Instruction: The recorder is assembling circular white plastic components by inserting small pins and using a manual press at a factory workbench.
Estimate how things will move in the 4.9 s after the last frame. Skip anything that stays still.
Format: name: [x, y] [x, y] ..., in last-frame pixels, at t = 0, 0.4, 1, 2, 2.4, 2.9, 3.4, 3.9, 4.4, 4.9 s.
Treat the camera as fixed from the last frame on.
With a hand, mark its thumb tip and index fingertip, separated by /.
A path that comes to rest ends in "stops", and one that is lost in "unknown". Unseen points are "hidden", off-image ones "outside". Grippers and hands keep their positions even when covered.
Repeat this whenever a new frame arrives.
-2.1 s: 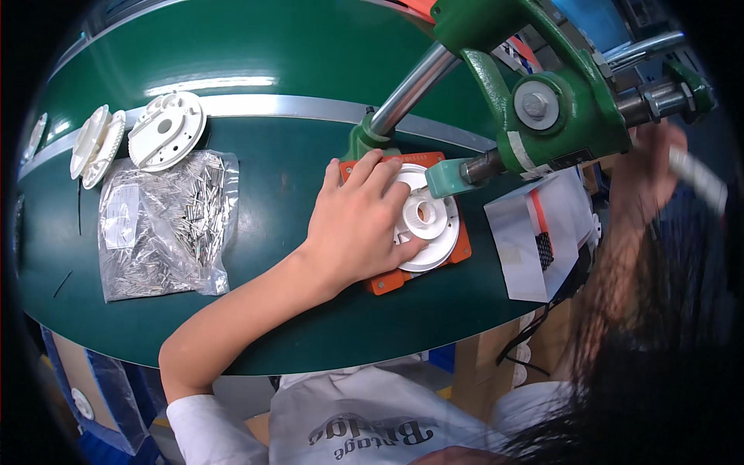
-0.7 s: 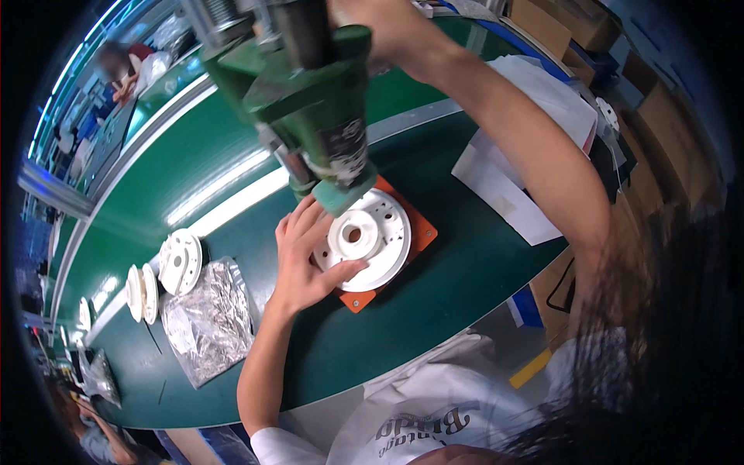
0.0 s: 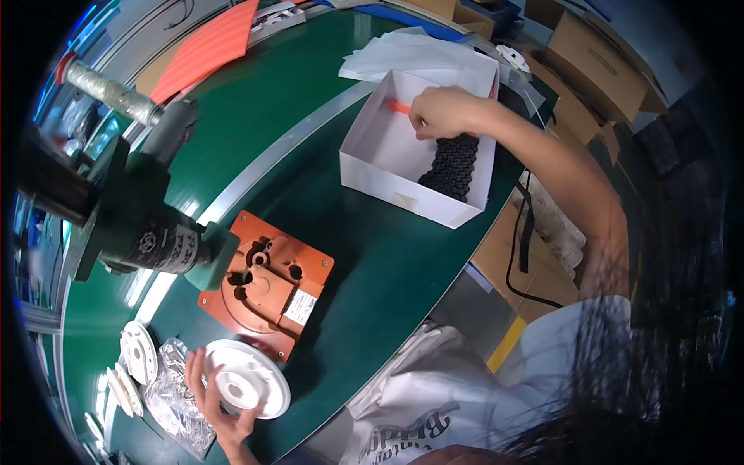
white plastic disc: [244, 380] hidden hidden [247, 370] [228, 374] [222, 384] [225, 381] [226, 378] [228, 375] [113, 350]
small black plastic sleeve: hidden hidden hidden hidden hidden [201, 396] [214, 384] [216, 378] [216, 377] [107, 338]
right hand: [419, 134]/[421, 129] [410, 171]/[414, 160] [400, 192]/[407, 176] [434, 135]/[431, 132] [423, 109]/[406, 101] [253, 337]/[236, 335] [250, 325]/[237, 323] [248, 323]/[233, 322] [246, 324]/[233, 327] [279, 337]/[266, 343]

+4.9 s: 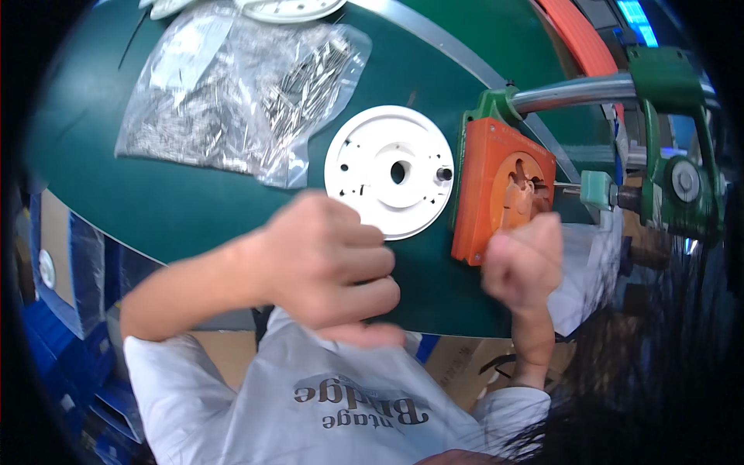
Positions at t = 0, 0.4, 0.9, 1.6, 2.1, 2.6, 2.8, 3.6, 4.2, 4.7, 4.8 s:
white plastic disc: outside outside outside outside [371, 178] [390, 195] stops
bunch of small metal pins: hidden hidden hidden hidden hidden hidden [306, 80] [371, 112] hidden hidden hidden
small metal pin: hidden hidden hidden hidden hidden hidden hidden hidden [453, 159] [417, 179] [414, 176]
left hand: [378, 299]/[365, 266] [407, 178]/[420, 144] [444, 106]/[460, 67] outside [320, 194]/[345, 152] [280, 89]/[282, 82] [313, 94]/[314, 83] [350, 120]/[351, 118] [317, 70]/[310, 90] [358, 157]/[351, 161] [364, 186]/[362, 168]
right hand: [483, 240]/[489, 235] [396, 301]/[393, 299] [390, 296]/[385, 292] [380, 275]/[376, 272] [386, 239]/[386, 222] [436, 229]/[442, 212] [417, 148]/[418, 128] [408, 102]/[404, 103] [462, 152]/[467, 153] [423, 173]/[433, 171] [421, 169]/[430, 168]

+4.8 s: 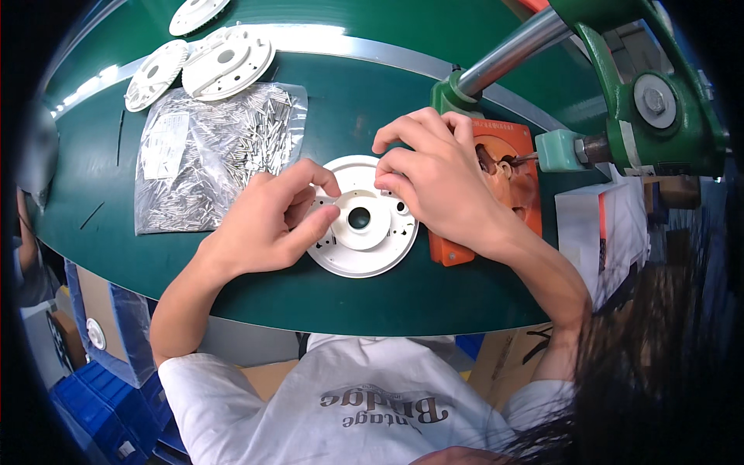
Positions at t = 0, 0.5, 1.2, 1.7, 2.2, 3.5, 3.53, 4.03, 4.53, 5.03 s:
white plastic disc: [359, 216] [365, 217] [340, 232] [340, 232] [340, 232] [349, 222] [350, 222] [353, 226] [357, 223] [359, 223]
small metal pin: hidden hidden hidden hidden [339, 171] [365, 200] [366, 200] [372, 203] hidden hidden
left hand: [329, 217]/[326, 200] [356, 237]/[339, 196] [279, 135]/[324, 147] [256, 148]/[329, 126] [329, 184]/[337, 195] [342, 191]/[311, 185] [343, 190]/[312, 184] [348, 191]/[315, 184] [346, 193]/[319, 184] [363, 260]/[339, 198]
right hand: [384, 183]/[392, 180] [397, 195]/[401, 190] [376, 192]/[367, 158] [313, 217]/[315, 204] [350, 172]/[340, 166] [389, 211]/[377, 202] [390, 212]/[377, 202] [394, 212]/[381, 201] [386, 199]/[370, 190] [397, 225]/[367, 204]

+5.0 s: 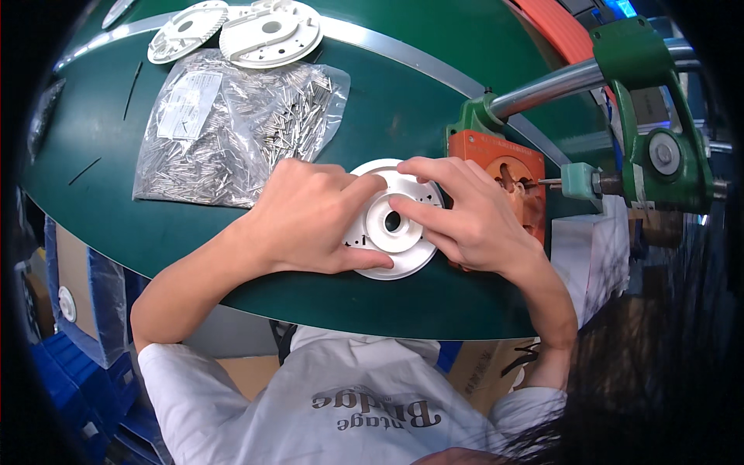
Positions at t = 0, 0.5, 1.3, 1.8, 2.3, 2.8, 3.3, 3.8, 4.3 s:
white plastic disc: [391, 220] [387, 218] [509, 203] [513, 207] [507, 207] [512, 209] [512, 211] [482, 195] [486, 208]
press lever with red tip: hidden hidden hidden hidden [664, 302] [606, 251] [707, 280] [672, 60] [672, 60]
left hand: [383, 257]/[367, 192] [369, 254]/[373, 190] [479, 220]/[489, 164] [486, 223]/[484, 169] [491, 235]/[475, 186] [493, 233]/[479, 185] [485, 229]/[485, 178] [453, 218]/[460, 142] [468, 227]/[467, 160]
right hand: [419, 227]/[398, 202] [423, 215]/[415, 197] [498, 280]/[510, 268] [681, 136]/[684, 116] [664, 248]/[661, 222] [631, 200]/[664, 194] [711, 293]/[703, 216] [655, 178]/[654, 157] [565, 258]/[567, 253]

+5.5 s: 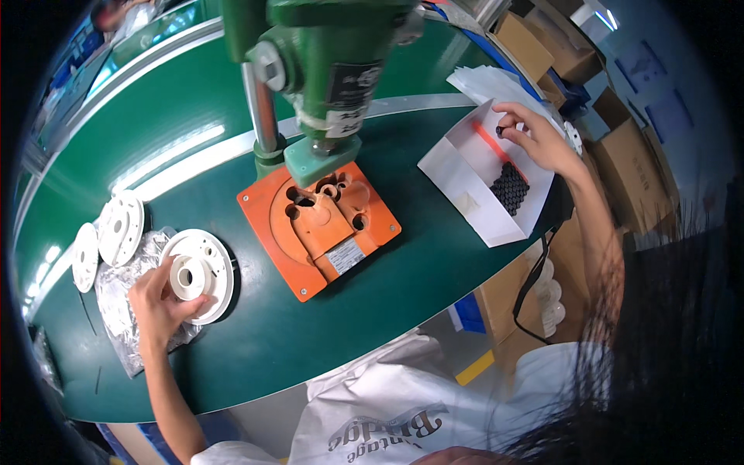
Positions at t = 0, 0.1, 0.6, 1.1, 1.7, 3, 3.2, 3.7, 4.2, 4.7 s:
white plastic disc: [195, 277] [202, 279] [179, 308] [168, 314] [164, 314] [112, 181] stops
white plastic disc: [120, 228] [120, 228] [120, 228] [120, 228] [120, 228] [120, 228] [120, 224] [151, 225] [221, 307] [221, 307]
small black plastic sleeve: [501, 130] [481, 143] [269, 264] [235, 260] [216, 263] [103, 164] stops
bunch of small metal pins: hidden hidden hidden hidden hidden [181, 233] [188, 244] [209, 278] [244, 322] hidden
left hand: [207, 293]/[172, 257] [216, 300]/[184, 262] [249, 317]/[215, 274] [253, 306]/[214, 264] [248, 296]/[206, 280] [184, 223]/[166, 221] [130, 214]/[108, 220] [166, 247]/[136, 223] [281, 337]/[227, 235] [251, 328]/[210, 240]
right hand: [502, 140]/[493, 125] [491, 154]/[478, 141] [362, 234]/[343, 226] [284, 242]/[265, 229] [258, 243]/[245, 230] [278, 257]/[268, 250] [272, 258]/[263, 254] [274, 254]/[266, 249] [258, 304]/[238, 294] [238, 305]/[231, 296]

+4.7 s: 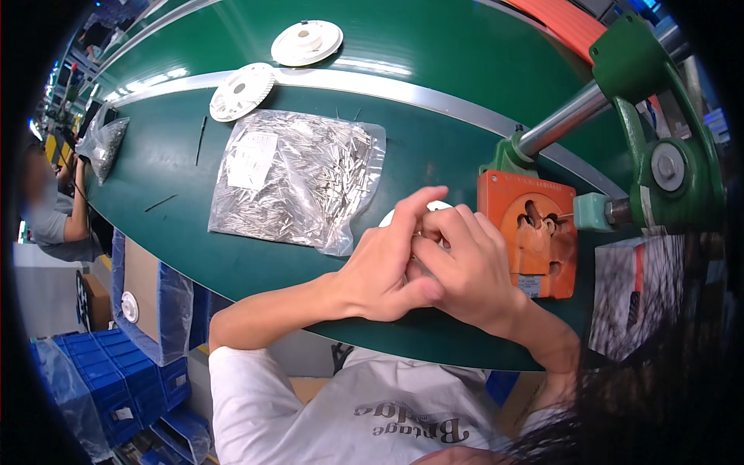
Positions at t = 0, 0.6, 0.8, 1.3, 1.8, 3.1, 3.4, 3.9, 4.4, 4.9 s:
white plastic disc: [425, 227] [425, 227] [425, 227] [425, 227] [425, 227] [418, 252] [417, 222] [404, 246] stops
small metal pin: hidden hidden hidden [434, 239] [438, 227] [485, 210] [498, 231] [453, 231] [434, 229] hidden
left hand: [442, 299]/[430, 184] [394, 248]/[421, 162] [421, 258]/[434, 180] [426, 240]/[434, 232] [417, 234]/[418, 210] [394, 308]/[410, 259] [390, 207]/[380, 208] [392, 291]/[417, 218] [388, 286]/[410, 218] [396, 284]/[409, 217]
right hand: [416, 259]/[419, 249] [409, 254]/[412, 238] [416, 253]/[420, 248] [436, 241]/[440, 230] [438, 238]/[440, 230] [503, 209]/[505, 205] [504, 227]/[515, 221] [472, 233]/[477, 224] [442, 227]/[444, 221] [441, 230]/[442, 223]

